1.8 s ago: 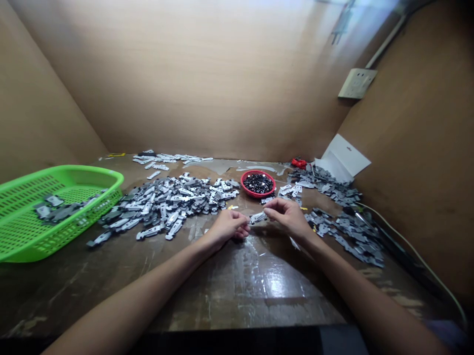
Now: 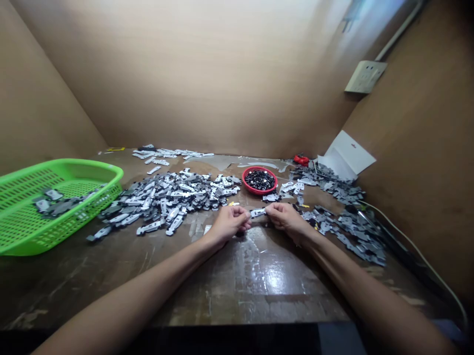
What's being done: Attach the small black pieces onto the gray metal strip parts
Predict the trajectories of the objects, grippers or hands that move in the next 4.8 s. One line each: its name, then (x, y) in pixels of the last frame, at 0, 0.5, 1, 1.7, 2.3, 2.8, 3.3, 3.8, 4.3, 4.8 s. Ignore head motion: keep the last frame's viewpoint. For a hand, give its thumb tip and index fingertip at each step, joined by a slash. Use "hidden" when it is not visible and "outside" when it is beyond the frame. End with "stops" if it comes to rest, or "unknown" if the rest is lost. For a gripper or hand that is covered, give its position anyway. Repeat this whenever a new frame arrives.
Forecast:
gray metal strip base: hidden hidden hidden (277, 197) (274, 198) (259, 213) stops
left hand: (255, 214)/(250, 220) (257, 213)/(252, 216) (259, 217)/(255, 222) (233, 191)/(239, 190) (259, 215)/(256, 209) (257, 217)/(255, 214) (246, 219)/(252, 221) (252, 223)/(255, 222) stops
right hand: (267, 209)/(270, 216) (264, 209)/(263, 218) (263, 213)/(265, 221) (326, 206)/(323, 203) (285, 204)/(275, 195) (269, 214)/(262, 195) (281, 206)/(279, 206) (270, 215)/(266, 213) (270, 215)/(266, 213) (299, 193)/(294, 192)

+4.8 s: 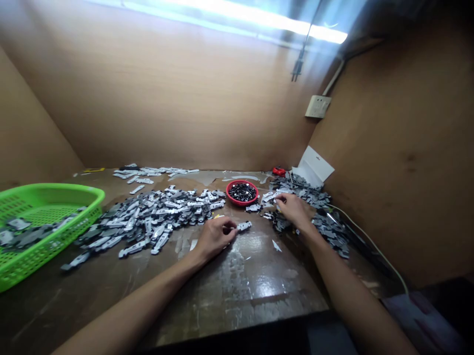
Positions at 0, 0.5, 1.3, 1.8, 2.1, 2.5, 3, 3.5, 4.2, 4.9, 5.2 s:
right hand: (276, 202)/(273, 202) (274, 211)/(268, 209) (273, 207)/(275, 211) (268, 210)/(266, 210) (269, 210)/(267, 208) (265, 210)/(263, 210) (272, 204)/(268, 203) (258, 211)/(258, 211) (260, 214)/(257, 214) (244, 230)/(241, 228) (244, 229)/(242, 226)

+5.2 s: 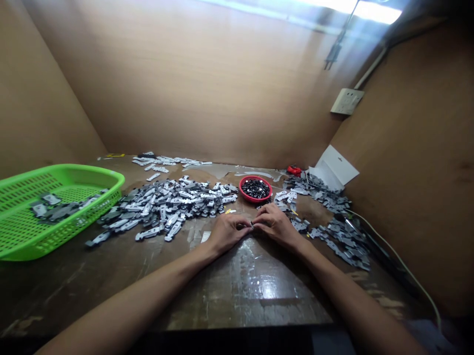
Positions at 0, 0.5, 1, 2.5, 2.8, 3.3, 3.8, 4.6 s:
gray metal strip base: (251, 225) (251, 224) (257, 229) (261, 226) (261, 226) (261, 226) (259, 223) (259, 223)
light gray metal cover strip: hidden hidden hidden hidden hidden (279, 196) (267, 206) (259, 222)
right hand: (257, 226)/(254, 223) (257, 227)/(254, 225) (260, 223)/(257, 226) (286, 211)/(280, 208) (292, 206)/(282, 201) (284, 197)/(281, 198) (275, 204)/(272, 204) (266, 216)/(266, 217)

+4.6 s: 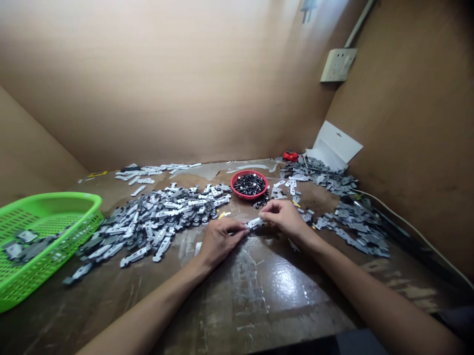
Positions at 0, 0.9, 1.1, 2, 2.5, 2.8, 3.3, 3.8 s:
gray metal strip base: (253, 226) (253, 225) (252, 223) (249, 219) (241, 222) stops
light gray metal cover strip: (255, 223) (255, 222) (254, 221) (250, 219) (241, 222) stops
left hand: (247, 232)/(250, 230) (246, 231)/(249, 229) (245, 230)/(248, 228) (240, 227)/(244, 225) stops
right hand: (262, 215)/(262, 216) (261, 215)/(262, 215) (261, 213)/(260, 214) (260, 213)/(260, 220) (251, 219)/(250, 221) (251, 224)/(253, 227) (252, 216)/(252, 225) (256, 210)/(251, 219)

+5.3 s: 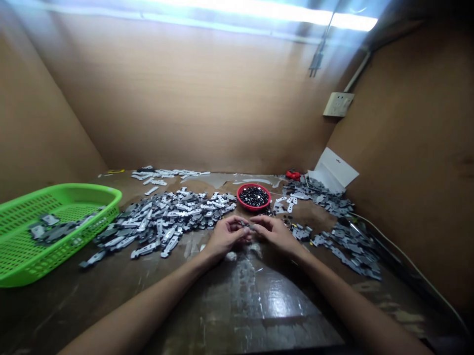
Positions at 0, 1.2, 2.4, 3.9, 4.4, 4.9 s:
left hand: (250, 230)/(249, 224) (249, 230)/(244, 234) stops
right hand: (256, 227)/(252, 218) (272, 216)/(270, 216) (260, 229)/(259, 228) (264, 224)/(261, 223) (267, 220)/(263, 216) (272, 220)/(267, 220)

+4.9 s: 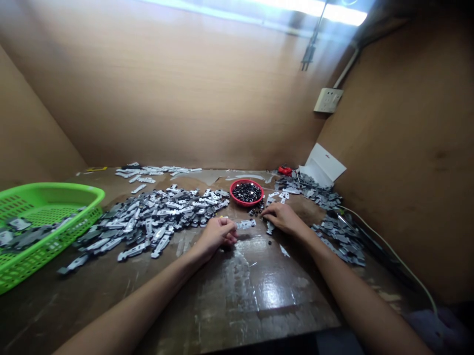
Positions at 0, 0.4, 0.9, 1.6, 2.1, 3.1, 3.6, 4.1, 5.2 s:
light gray metal cover strip: hidden hidden hidden hidden (281, 200) (250, 218) (248, 225) stops
right hand: (266, 215)/(261, 216) (265, 216)/(260, 216) (258, 218)/(256, 217) (252, 223)/(248, 222) (287, 205)/(280, 202) (260, 215)/(257, 215) (256, 220)/(254, 221) stops

